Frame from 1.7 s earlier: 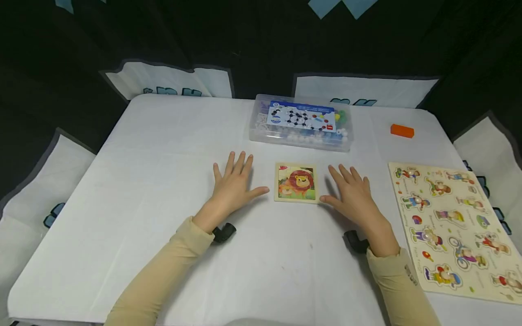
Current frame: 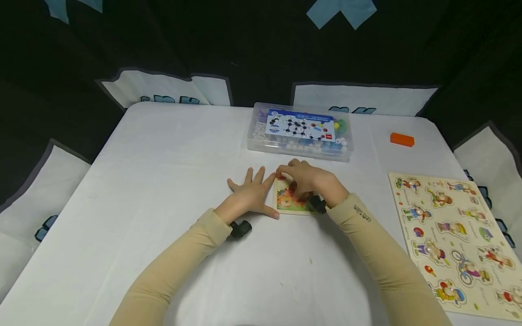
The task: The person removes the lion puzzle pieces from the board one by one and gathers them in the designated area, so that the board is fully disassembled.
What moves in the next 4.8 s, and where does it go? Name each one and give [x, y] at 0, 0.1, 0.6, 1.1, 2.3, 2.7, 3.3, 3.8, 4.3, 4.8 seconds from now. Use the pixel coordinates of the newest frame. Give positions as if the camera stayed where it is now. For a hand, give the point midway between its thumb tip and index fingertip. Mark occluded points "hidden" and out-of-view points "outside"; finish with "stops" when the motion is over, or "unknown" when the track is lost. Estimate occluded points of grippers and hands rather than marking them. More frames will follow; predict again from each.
cream puzzle piece with pink mark: [283, 180] [283, 180] [284, 180] [283, 180] [293, 182] [294, 182] [306, 174] [338, 181] [352, 191] hidden
right hand: [278, 188] [278, 188] [279, 188] [279, 187] [284, 184] [285, 183] [302, 173] [333, 180] [346, 189] [325, 182]

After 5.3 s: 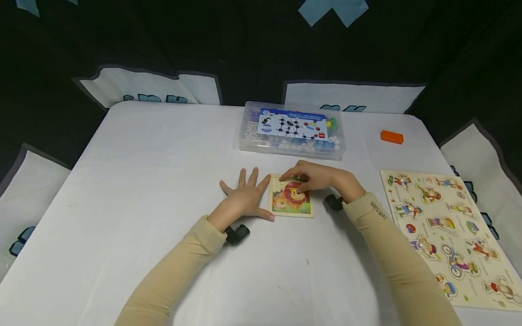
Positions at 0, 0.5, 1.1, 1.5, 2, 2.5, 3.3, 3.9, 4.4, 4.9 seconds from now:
puzzle piece with lion's mane top: [291, 184] [291, 183] [293, 181] [293, 179] [333, 176] [365, 188] [358, 190] [352, 191] hidden hidden
right hand: [281, 186] [282, 186] [283, 184] [283, 182] [324, 178] [357, 189] [351, 191] [347, 191] [310, 188] [294, 188]

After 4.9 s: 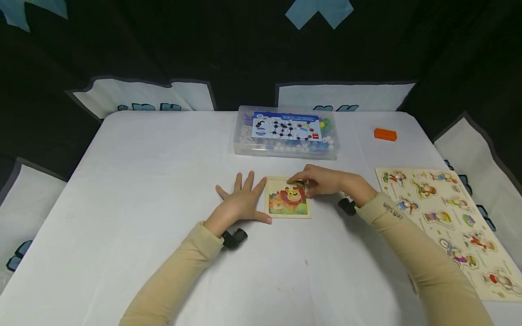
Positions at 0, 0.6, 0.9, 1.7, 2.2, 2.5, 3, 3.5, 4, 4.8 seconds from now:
puzzle piece with dark leafy corner: [299, 185] [300, 182] [299, 182] [300, 184] [301, 181] [301, 182] [300, 183] [298, 183] [301, 182] [363, 186]
right hand: [290, 189] [292, 191] [292, 191] [292, 189] [291, 184] [292, 178] [292, 178] [289, 184] [295, 184] [351, 190]

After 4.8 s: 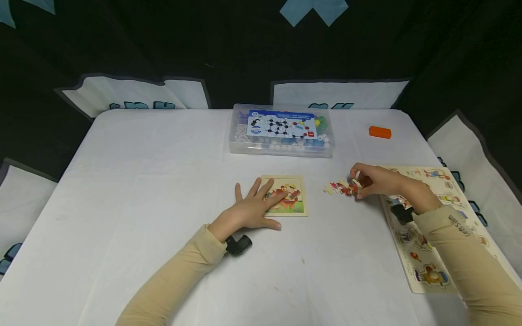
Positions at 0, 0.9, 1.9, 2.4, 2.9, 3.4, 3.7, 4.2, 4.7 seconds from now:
puzzle piece with orange lion cub: hidden hidden [272, 194] [274, 193] [276, 191] [324, 193] [327, 199] [322, 203] [316, 204]
right hand: [346, 188] [346, 187] [267, 195] [265, 193] [268, 189] [318, 193] [323, 201] [316, 202] [304, 197]

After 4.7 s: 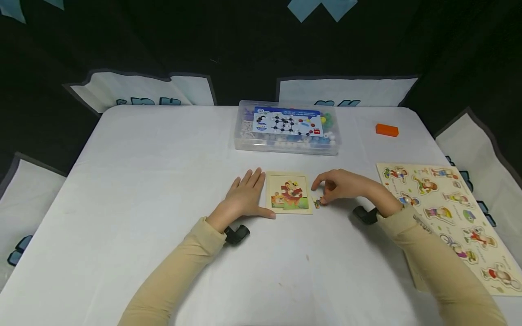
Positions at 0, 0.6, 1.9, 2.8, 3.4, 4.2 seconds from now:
right hand: [309, 195] [282, 188] [282, 189] [284, 188] [286, 189] [281, 184]

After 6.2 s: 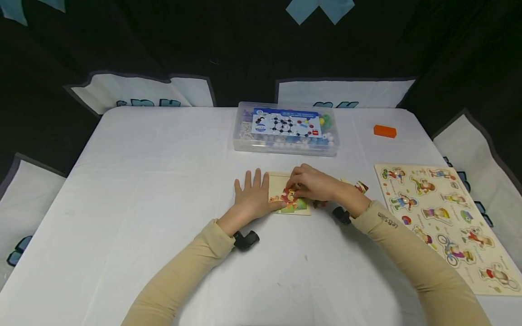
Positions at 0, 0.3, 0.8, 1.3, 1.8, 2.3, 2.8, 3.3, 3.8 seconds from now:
puzzle piece with lion's face: [290, 193] [295, 191] [338, 201] stops
puzzle piece with lion's mane side: hidden hidden [299, 191] [299, 191] [299, 191] [298, 189] [300, 190] [311, 186] [358, 201]
right hand: [283, 193] [293, 188] [335, 201] [328, 199] [291, 183] [292, 185] [294, 187] [310, 183] [353, 196]

